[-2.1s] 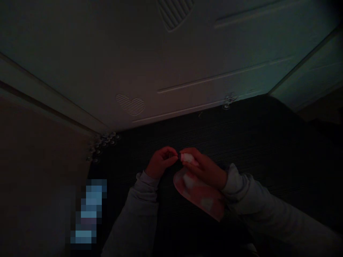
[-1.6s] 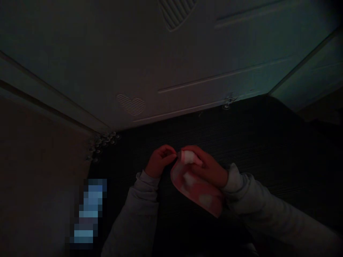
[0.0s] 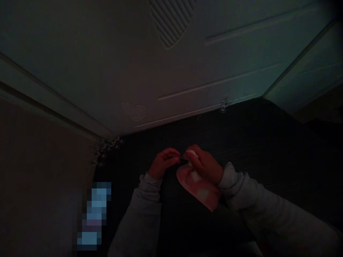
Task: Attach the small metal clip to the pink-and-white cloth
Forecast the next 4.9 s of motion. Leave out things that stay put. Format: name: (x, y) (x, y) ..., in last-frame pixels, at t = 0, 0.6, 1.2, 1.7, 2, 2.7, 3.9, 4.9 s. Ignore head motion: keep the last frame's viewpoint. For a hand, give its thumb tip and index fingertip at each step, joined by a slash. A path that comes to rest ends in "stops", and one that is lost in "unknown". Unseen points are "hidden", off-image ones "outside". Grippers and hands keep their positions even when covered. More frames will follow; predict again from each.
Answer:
pink-and-white cloth: (197, 183) (199, 185) (206, 213) (216, 251) (215, 256) outside outside outside
small metal clip: (181, 157) (184, 156) (191, 179) (187, 206) (187, 222) (192, 229) (191, 229) (191, 242)
left hand: (179, 160)/(179, 155) (181, 164)/(179, 153) (188, 189)/(182, 176) (185, 220)/(176, 195) (188, 239)/(177, 211) (193, 248)/(182, 215) (186, 249)/(181, 222) (180, 251)/(178, 228)
right hand: (188, 155)/(186, 156) (195, 149)/(190, 151) (207, 169)/(203, 168) (211, 219)/(200, 202) (211, 228)/(206, 218) (218, 239)/(210, 222) (243, 223)/(220, 205) (219, 239)/(204, 212)

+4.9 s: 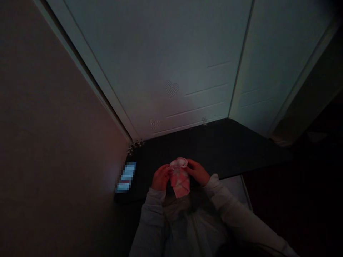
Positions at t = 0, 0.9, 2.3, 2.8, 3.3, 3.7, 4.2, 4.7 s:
left hand: (168, 169)/(169, 166) (173, 169)/(175, 166) stops
right hand: (183, 168)/(180, 162) (184, 173)/(178, 169) (186, 172)/(181, 170) stops

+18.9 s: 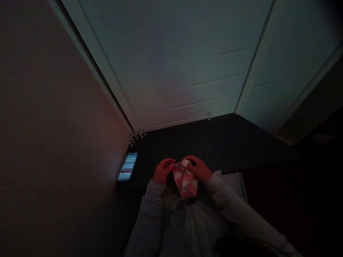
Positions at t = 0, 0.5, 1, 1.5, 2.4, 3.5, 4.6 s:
right hand: (188, 164)/(183, 162) (187, 161)/(185, 158) (188, 158)/(186, 153) (184, 166)/(183, 162) (187, 164)/(183, 163) (187, 161)/(183, 163) (186, 168)/(183, 168)

